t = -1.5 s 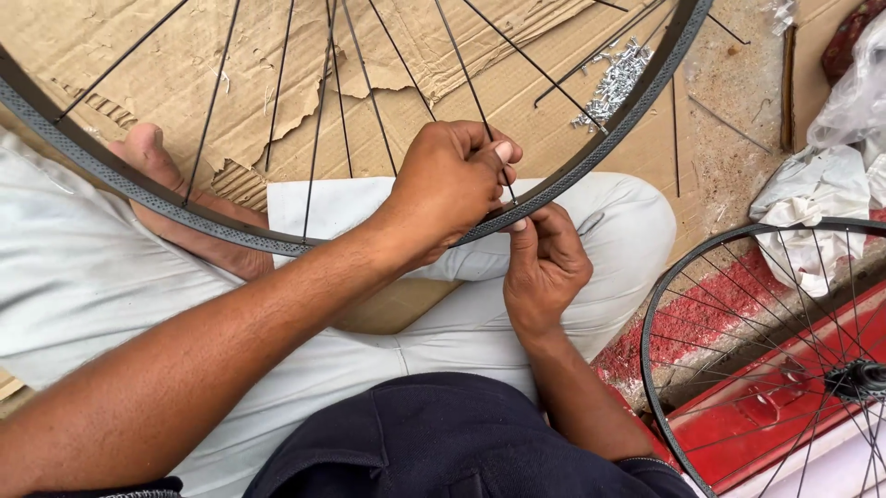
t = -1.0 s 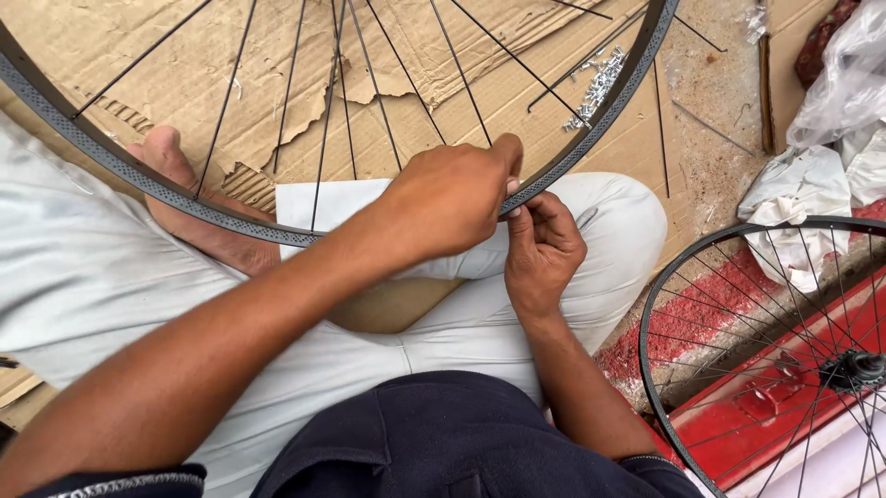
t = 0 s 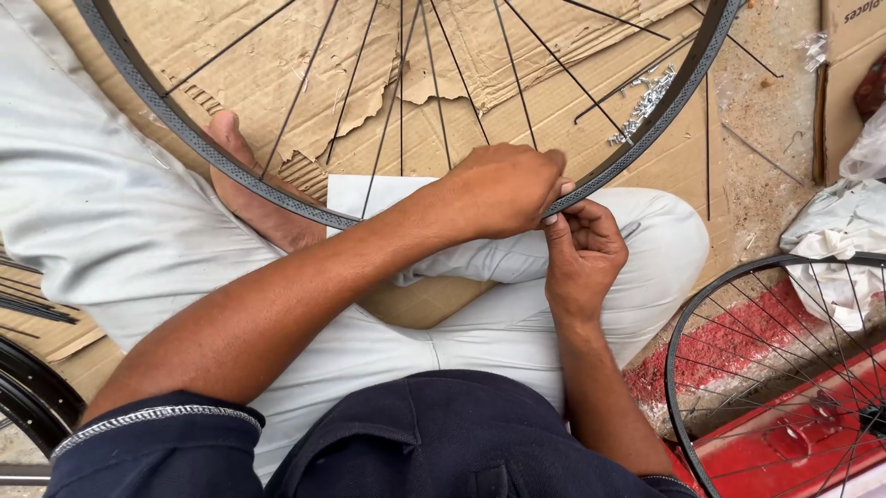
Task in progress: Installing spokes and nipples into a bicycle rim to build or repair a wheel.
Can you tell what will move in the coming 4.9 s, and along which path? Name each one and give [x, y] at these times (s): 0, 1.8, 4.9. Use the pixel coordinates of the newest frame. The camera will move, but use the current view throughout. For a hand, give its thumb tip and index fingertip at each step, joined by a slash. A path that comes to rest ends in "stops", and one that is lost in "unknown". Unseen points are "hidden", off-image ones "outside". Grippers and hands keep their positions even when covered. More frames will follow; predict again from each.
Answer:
partly laced black bicycle wheel: [408, 76] [449, 75] [431, 54]
left hand: [561, 195]/[537, 188] [591, 178]/[568, 188] [486, 67]/[485, 83]

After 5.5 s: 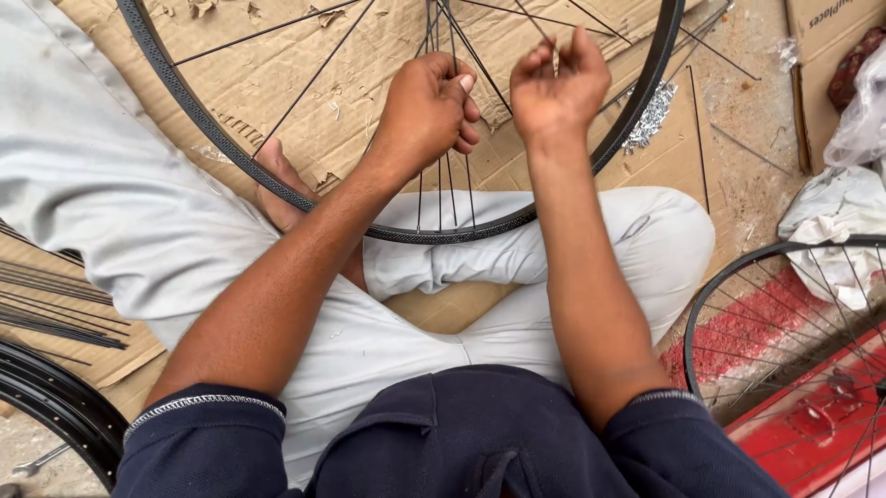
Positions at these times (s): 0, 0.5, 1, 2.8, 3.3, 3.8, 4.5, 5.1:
partly laced black bicycle wheel: [415, 76] [411, 98] [423, 113] outside [418, 23] outside outside outside
left hand: [470, 70]/[475, 82] [521, 134]/[529, 123] [537, 160]/[547, 155] [562, 136]/[544, 145] outside outside unknown
right hand: [583, 28]/[568, 42] [547, 243]/[542, 218] [676, 87]/[676, 81] unknown

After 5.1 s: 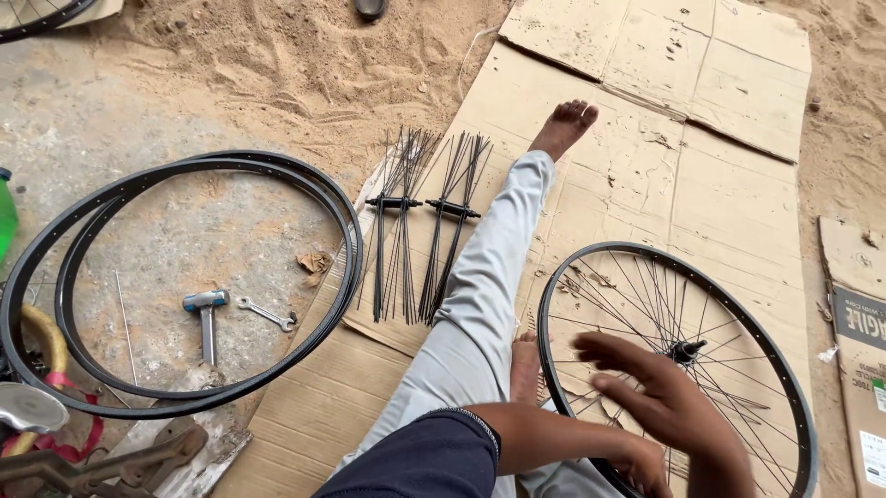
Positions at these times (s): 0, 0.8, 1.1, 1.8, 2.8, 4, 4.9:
partly laced black bicycle wheel: [678, 360] [671, 346] [693, 356] [666, 380] [635, 406] [679, 374] [697, 380]
left hand: outside [686, 459]/[653, 456] [681, 458]/[660, 463] outside outside/[714, 497] outside outside
right hand: [605, 382]/[589, 344] [762, 491]/[764, 490] outside outside outside outside outside

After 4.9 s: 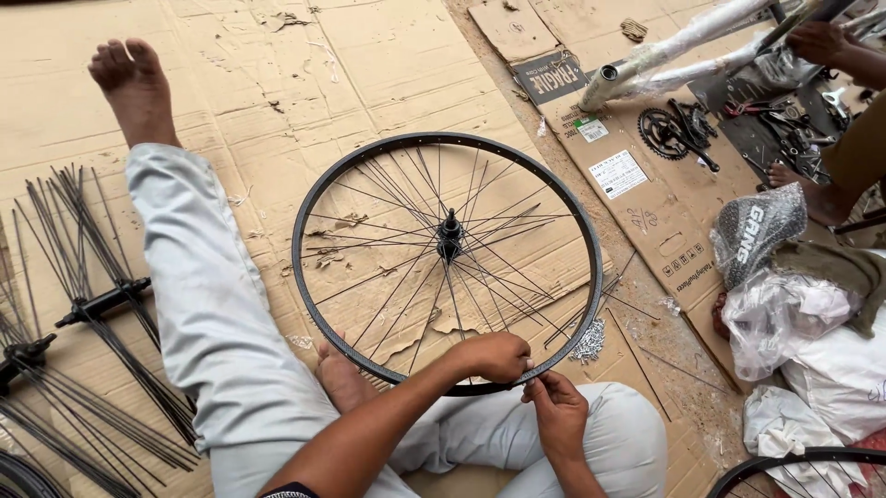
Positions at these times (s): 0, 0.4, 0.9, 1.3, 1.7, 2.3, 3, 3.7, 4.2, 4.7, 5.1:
partly laced black bicycle wheel: [448, 249] [448, 249] [448, 247] [435, 255] [446, 254] [439, 278] [441, 297] [416, 296] [438, 306] [439, 318] [442, 322]
left hand: [535, 364]/[520, 371] [534, 366]/[521, 369] [523, 374]/[506, 388] [481, 373]/[465, 376] [474, 330]/[480, 320] [473, 297]/[465, 292] [463, 297]/[469, 286] [492, 313]/[492, 303] [539, 348]/[542, 342] [544, 339]/[551, 342] [541, 339]/[544, 338]
right hand: [534, 382]/[533, 374] [532, 381]/[531, 371] [530, 365]/[532, 362] [517, 381]/[526, 358] [443, 411]/[443, 399] [485, 292]/[498, 281] [475, 274]/[470, 268] [523, 438]/[509, 421] [581, 317]/[581, 310] [602, 315]/[606, 315] [565, 363]/[569, 357]

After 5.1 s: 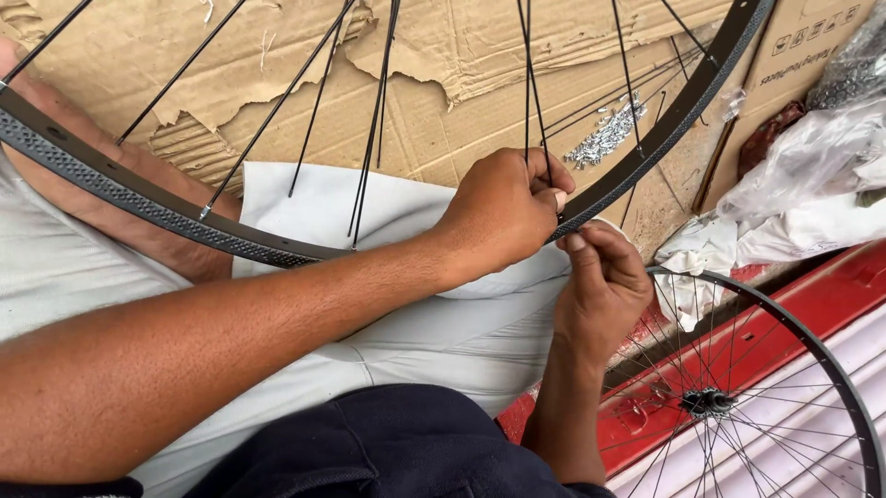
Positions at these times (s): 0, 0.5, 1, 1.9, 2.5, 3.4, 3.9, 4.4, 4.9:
partly laced black bicycle wheel: [374, 97] [363, 89] [393, 91] outside outside outside outside outside outside
left hand: [562, 197]/[566, 194] [568, 208]/[561, 210] [562, 230]/[543, 234] [528, 241]/[505, 239] [511, 245]/[494, 233] [513, 190]/[503, 187] [563, 192]/[545, 205] [552, 200]/[543, 194] [550, 217]/[543, 196]
right hand: [577, 237]/[588, 231] [561, 229]/[582, 225] [641, 228]/[647, 220] [600, 136]/[602, 127] [606, 130]/[613, 120] [711, 96]/[704, 92] [566, 144]/[567, 146] [550, 192]/[551, 197] unknown

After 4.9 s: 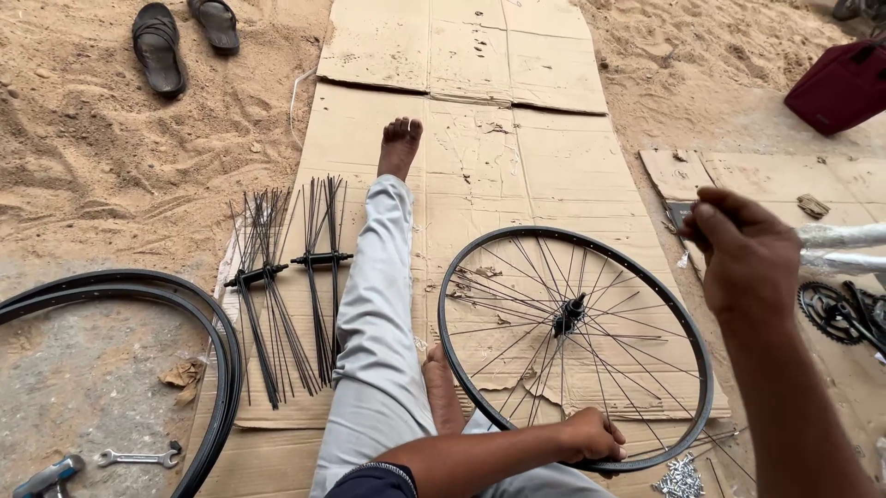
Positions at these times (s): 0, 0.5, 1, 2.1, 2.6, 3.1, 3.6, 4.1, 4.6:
left hand: [627, 456]/[622, 447] [634, 468]/[630, 461] [619, 454]/[617, 452] [618, 458]/[616, 450] [607, 454]/[597, 446] [625, 448]/[618, 454] [622, 450]/[609, 457] [618, 450]/[603, 455] [612, 448]/[598, 455]
right hand: [704, 210]/[703, 198] [567, 136]/[560, 129] [630, 485]/[639, 485] [619, 471]/[630, 478] [615, 467]/[618, 467] [621, 457]/[621, 455] [613, 458]/[614, 459] [608, 460]/[605, 461] [606, 458]/[607, 459]

